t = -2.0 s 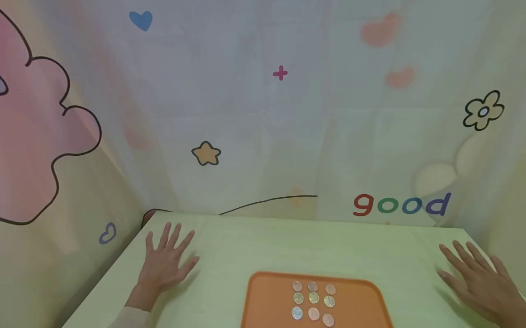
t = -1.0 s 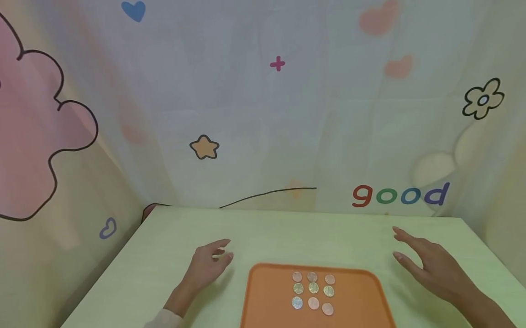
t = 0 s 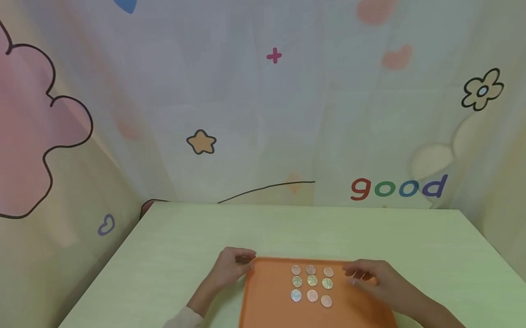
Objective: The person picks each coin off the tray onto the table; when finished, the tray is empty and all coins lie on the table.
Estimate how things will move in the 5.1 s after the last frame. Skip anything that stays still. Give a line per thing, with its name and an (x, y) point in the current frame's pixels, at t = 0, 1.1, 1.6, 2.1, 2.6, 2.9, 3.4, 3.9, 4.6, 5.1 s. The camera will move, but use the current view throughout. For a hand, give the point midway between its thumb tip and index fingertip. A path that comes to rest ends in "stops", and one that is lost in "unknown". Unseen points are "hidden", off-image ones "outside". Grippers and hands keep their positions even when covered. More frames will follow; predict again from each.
copper coin: (326, 301) (326, 301) (326, 300) (326, 301) (327, 299) (326, 298) (328, 298) (337, 280) (339, 272) (343, 262)
right hand: (341, 269) (323, 291) (321, 290) (321, 291) (322, 290) (321, 293) (322, 292) (329, 275) (332, 265) (339, 254)

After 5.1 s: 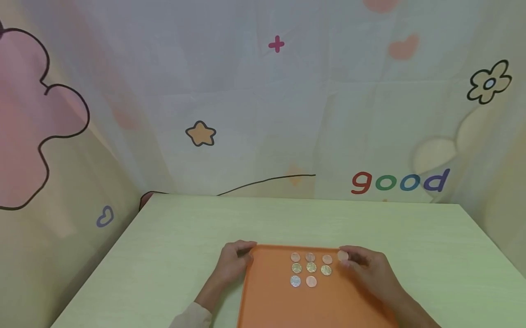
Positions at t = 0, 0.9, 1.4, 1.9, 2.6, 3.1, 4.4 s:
copper coin: (343, 256) (397, 263) (396, 263) (395, 263) (395, 262) hidden (395, 263)
right hand: (338, 249) (388, 256) (387, 256) (386, 256) (387, 253) (382, 252) (318, 267)

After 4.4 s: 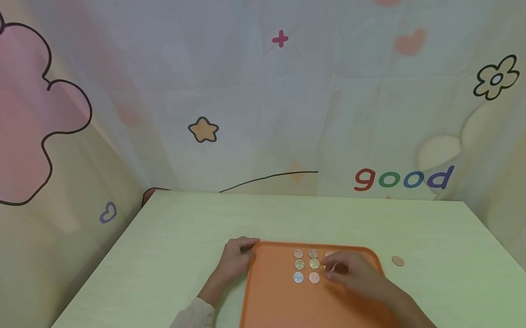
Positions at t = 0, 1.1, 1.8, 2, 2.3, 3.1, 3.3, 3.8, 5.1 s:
copper coin: (314, 278) (314, 277) (314, 277) (315, 278) (316, 278) (320, 283) (320, 283) (322, 276) (352, 258)
right hand: (321, 263) (312, 270) (312, 270) (312, 270) (312, 272) (315, 278) (315, 279) (317, 271) (344, 253)

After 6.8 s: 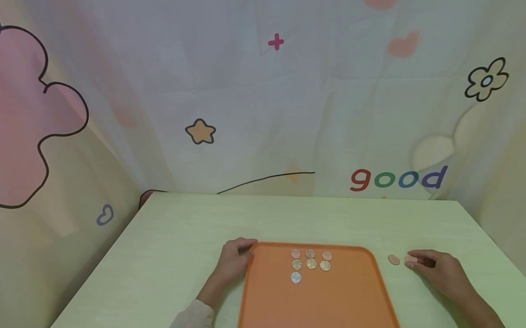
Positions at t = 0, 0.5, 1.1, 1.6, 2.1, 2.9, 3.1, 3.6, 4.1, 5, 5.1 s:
right hand: (401, 251) (402, 251) (402, 252) (402, 251) (403, 251) (393, 248) (385, 246) (350, 251) (315, 264) (300, 267) (299, 269)

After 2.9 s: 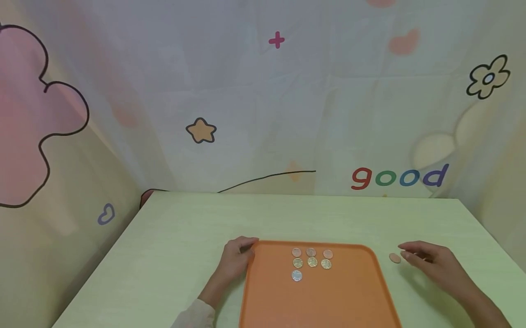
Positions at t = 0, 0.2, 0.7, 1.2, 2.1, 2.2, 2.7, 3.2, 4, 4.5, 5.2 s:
right hand: (394, 246) (386, 244) (351, 250) (316, 263) (301, 266) (300, 267) (296, 269) stops

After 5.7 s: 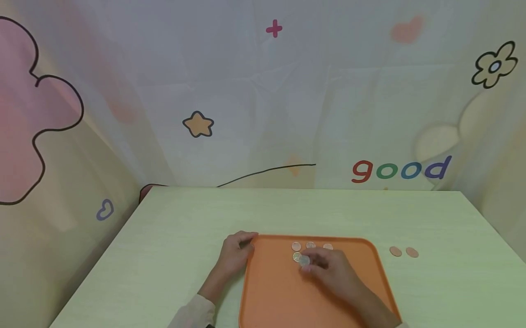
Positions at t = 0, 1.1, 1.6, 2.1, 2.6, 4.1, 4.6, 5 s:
silver coin: (304, 261) (360, 243) (395, 242) (420, 246) (431, 252) stops
right hand: (301, 255) (353, 236) (387, 236) (411, 239) (422, 243) stops

